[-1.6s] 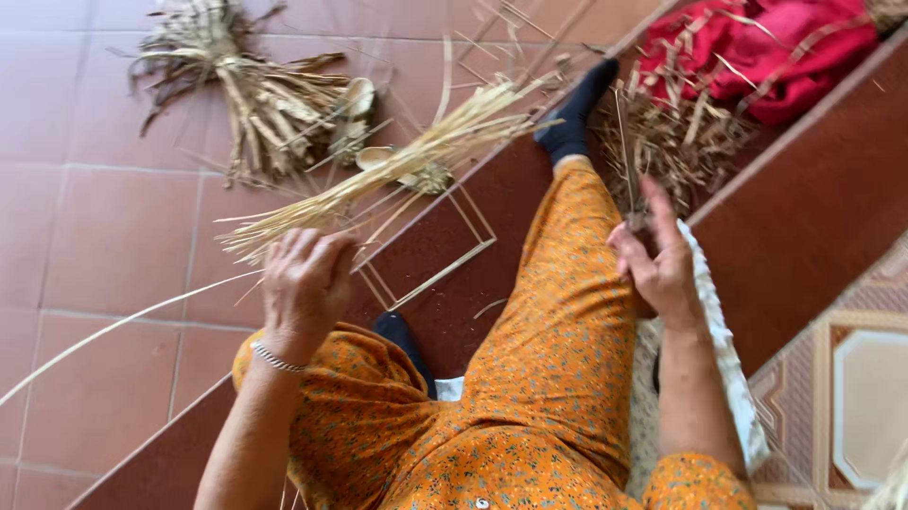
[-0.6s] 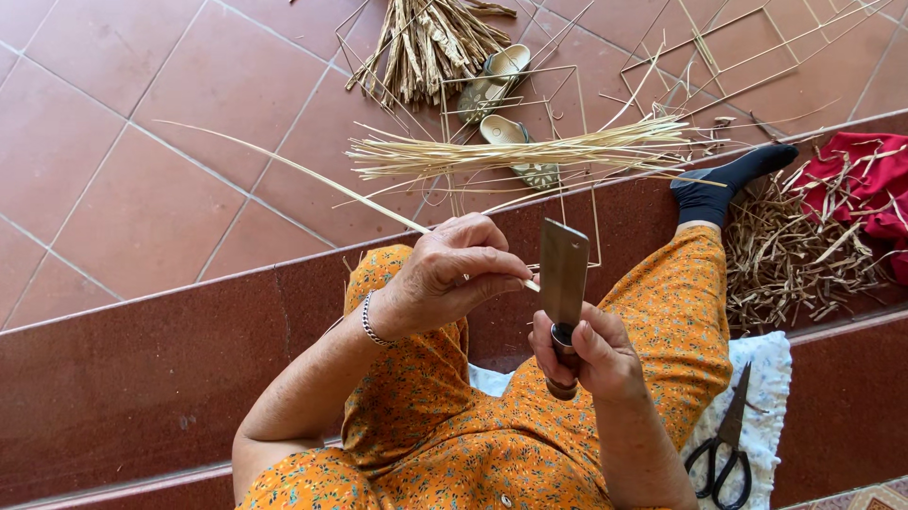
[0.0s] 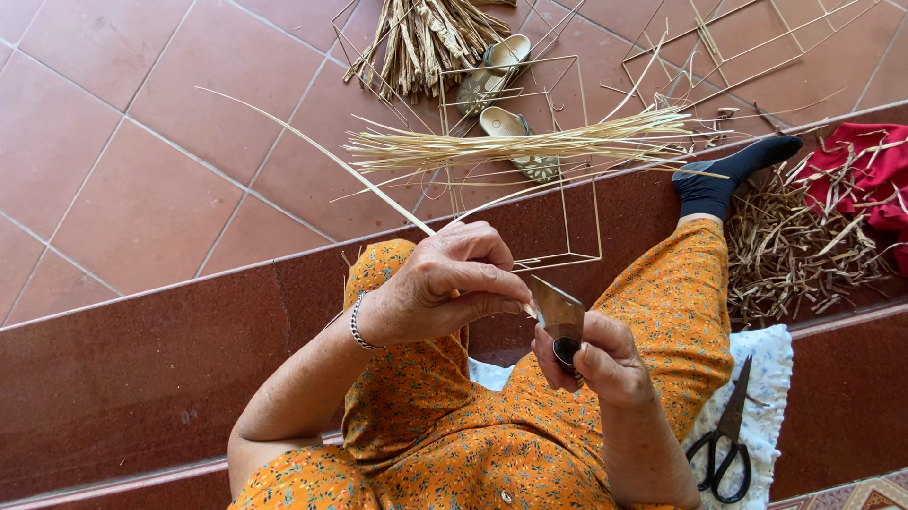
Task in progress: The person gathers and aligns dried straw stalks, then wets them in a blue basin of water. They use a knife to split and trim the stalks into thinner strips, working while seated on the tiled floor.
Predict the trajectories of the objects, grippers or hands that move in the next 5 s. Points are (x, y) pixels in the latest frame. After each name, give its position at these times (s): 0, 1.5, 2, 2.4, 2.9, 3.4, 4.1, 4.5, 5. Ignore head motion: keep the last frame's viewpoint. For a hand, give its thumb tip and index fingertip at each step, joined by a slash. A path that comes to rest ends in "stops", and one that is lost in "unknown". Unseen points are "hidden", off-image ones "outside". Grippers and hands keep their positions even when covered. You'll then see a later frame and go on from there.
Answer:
wooden-handled knife: (562, 329) (594, 328) (610, 317) (550, 303) (612, 315) (588, 365) (576, 324) (552, 290) (569, 277)
long pale straw strip: (376, 191) (399, 232) (435, 249) (439, 259) (490, 261) (548, 324) (616, 289) (628, 257) (649, 260)
left hand: (518, 318)/(525, 297) (518, 312)/(524, 293) (509, 313)/(518, 283) (520, 309)/(526, 291) (499, 286)/(510, 272) (555, 379)/(564, 364) (540, 323)/(548, 301) (516, 275)/(520, 261) (509, 256)/(511, 248)
right hand: (587, 352)/(542, 334) (607, 362)/(536, 291) (613, 358)/(557, 320) (567, 341)/(533, 280) (623, 355)/(577, 282) (606, 407)/(558, 337) (601, 354)/(561, 305) (576, 309)/(530, 258) (595, 302)/(554, 255)

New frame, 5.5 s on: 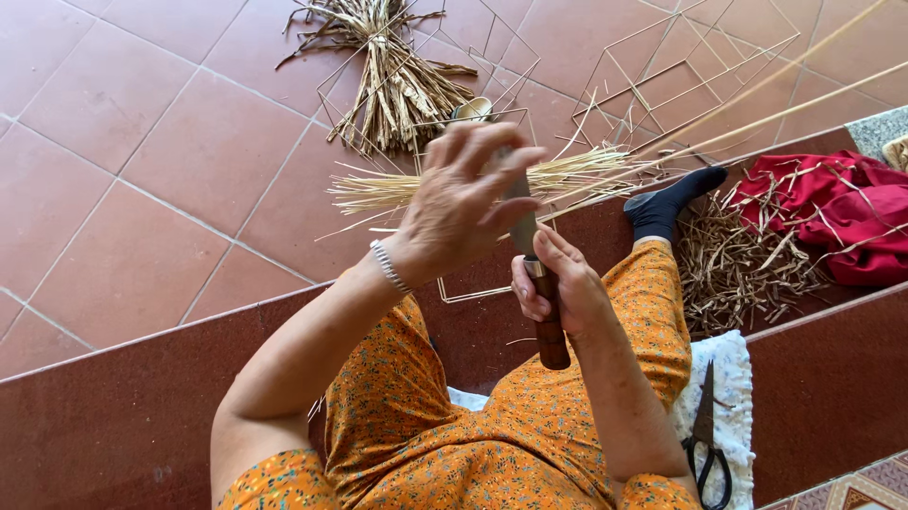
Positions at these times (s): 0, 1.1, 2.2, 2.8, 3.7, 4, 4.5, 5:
wooden-handled knife: (531, 255) (495, 323) (599, 296) (605, 297) (657, 250) (573, 287) (537, 261) (558, 292)
long pale straw strip: (709, 120) (518, 228) (518, 228) (537, 228) (414, 166) (325, 130) (428, 220) (487, 237)
long pale straw strip: hidden (336, 87) (464, 148) stops
left hand: (539, 214)/(535, 151) (427, 17)/(424, 40) (461, 149)/(465, 143) (492, 244)/(493, 243) (419, 190)/(419, 185) (402, 178)/(399, 171) (436, 253)/(447, 240) (430, 263)/(430, 254)
right hand: (543, 235)/(525, 243) (488, 325)/(477, 309) (573, 297)/(576, 284) (605, 285)/(591, 277) (682, 249)/(645, 219) (585, 288)/(551, 252) (545, 262)/(521, 221) (572, 259)/(555, 214)

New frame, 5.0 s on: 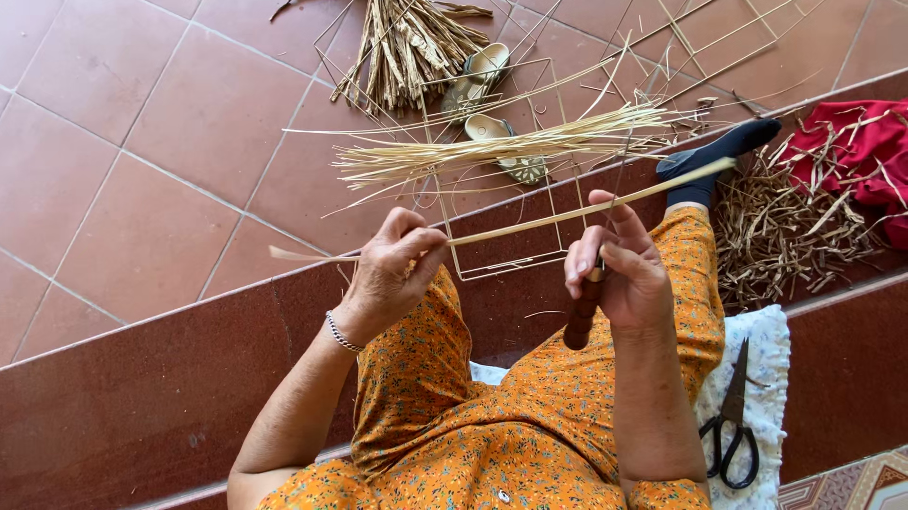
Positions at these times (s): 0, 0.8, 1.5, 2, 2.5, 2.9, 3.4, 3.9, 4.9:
wooden-handled knife: (589, 283) (560, 254) (742, 209) (498, 280) (600, 238) (562, 250) (586, 245) (639, 263) (539, 296)
long pale straw strip: (511, 229) (529, 252) (495, 228) (536, 247) (474, 270) (429, 285) (344, 310) (389, 255) (409, 252)
left hand: (447, 250)/(446, 240) (446, 285)/(450, 277) (410, 266)/(419, 260) (477, 278)/(479, 268) (430, 289)/(432, 282) (469, 282)/(471, 263) (466, 270)/(462, 267) (450, 246)/(452, 235) (475, 269)/(475, 254)
right hand: (607, 248)/(587, 194) (561, 263)/(553, 239) (728, 207)/(733, 168) (506, 283)/(493, 259) (604, 237)/(600, 226) (565, 255)/(561, 243) (592, 235)/(584, 226) (631, 240)/(651, 192) (558, 281)/(508, 256)

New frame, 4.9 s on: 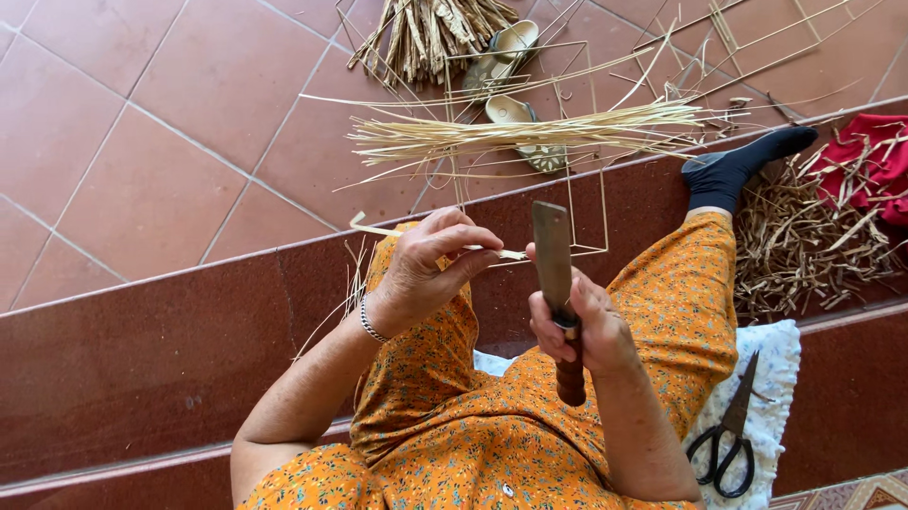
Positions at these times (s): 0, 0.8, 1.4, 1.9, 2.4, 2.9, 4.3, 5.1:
wooden-handled knife: (559, 295) (548, 315) (555, 318) (523, 325) (551, 318) (550, 313) (549, 290) (561, 276)
long pale straw strip: (433, 241) (443, 265) (421, 265) (464, 292) (478, 284) (517, 291) (602, 282) (752, 222)
left hand: (495, 261)/(496, 246) (489, 289)/(499, 264) (466, 286)/(465, 266) (484, 298)/(483, 286) (461, 282)/(464, 274) (465, 285)/(466, 272) (473, 269)/(468, 258) (600, 228)/(621, 201)
right hand: (582, 282)/(529, 250) (574, 312)/(523, 280) (578, 312)/(521, 280) (543, 329)/(496, 281) (576, 322)/(519, 278) (576, 310)/(521, 272) (578, 281)/(520, 250) (566, 227)/(543, 247)

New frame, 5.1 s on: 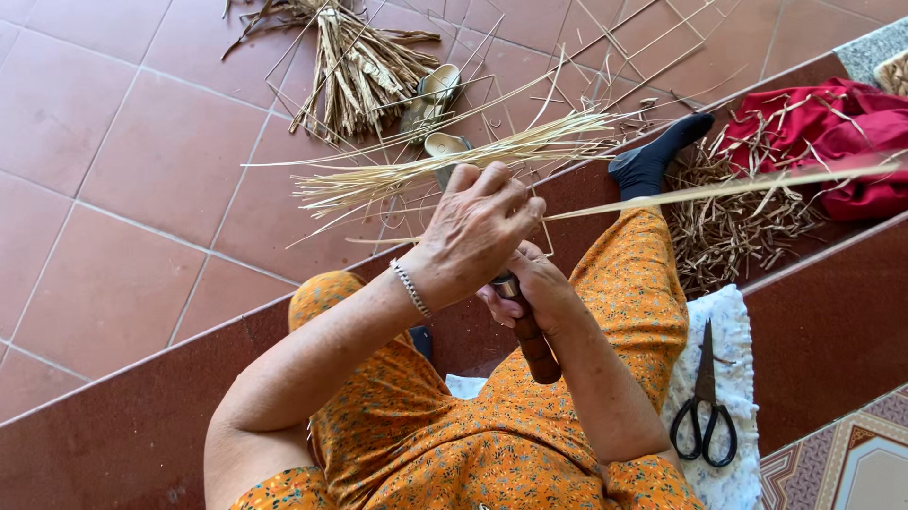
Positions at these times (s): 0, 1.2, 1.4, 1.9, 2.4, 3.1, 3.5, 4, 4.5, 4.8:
wooden-handled knife: (504, 283) (504, 308) (515, 306) (526, 295) (533, 293) (525, 263) (516, 257) (517, 259) (492, 247) (497, 252)
long pale straw strip: (638, 203) (435, 93) (423, 115) (419, 121) (414, 137) stops
long pale straw strip: hidden hidden hidden hidden hidden hidden (469, 188) (494, 178) (532, 188) (537, 203)
bundle of pale straw strips: (461, 162) (461, 162) (461, 162) (461, 162) (466, 174) (471, 180) stops
left hand: (524, 232)/(534, 205) (415, 99)/(413, 104) (407, 117)/(412, 119) (409, 135)/(415, 132) (447, 185)/(438, 177) (445, 191)/(436, 194) (448, 202)/(443, 202) (439, 193)/(442, 194) (432, 246)/(436, 238) (412, 273)/(416, 266)
right hand: (498, 238)/(484, 260) (502, 275)/(480, 279) (515, 271)/(494, 273) (529, 263)/(506, 265) (536, 262)/(514, 262) (530, 231)/(508, 228) (520, 224)/(499, 218) (518, 230)/(502, 213) (487, 243)/(482, 213) (495, 248)/(494, 228)

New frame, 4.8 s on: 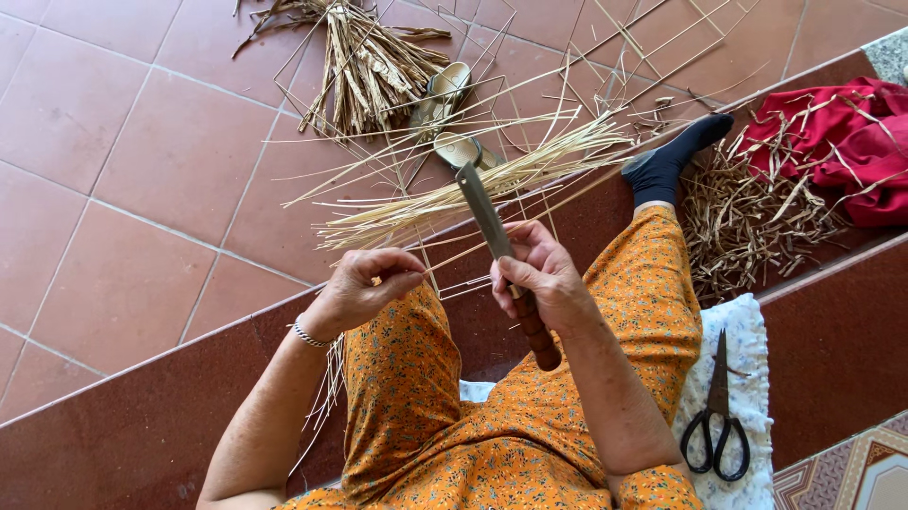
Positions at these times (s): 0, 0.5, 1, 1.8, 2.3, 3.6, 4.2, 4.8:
wooden-handled knife: (505, 261) (577, 228) (640, 207) (524, 265) (490, 302) (495, 266) (548, 235) (649, 214)
long pale straw strip: (546, 211) (524, 220) (488, 234) (556, 198) (593, 199) (577, 190) (486, 228) (394, 162)
left hand: (418, 281)/(422, 274) (356, 297)/(364, 290) (328, 304)/(336, 295) (441, 276)/(450, 270) (444, 294)/(451, 284) (408, 313)/(408, 279) (339, 298)/(342, 289) (346, 195)/(345, 189)
right hand: (503, 258)/(502, 236) (576, 221)/(577, 204) (638, 195)/(643, 181) (521, 259)/(509, 227) (489, 295)/(478, 263) (493, 261)/(493, 246) (546, 224)/(547, 208) (651, 195)/(654, 184)

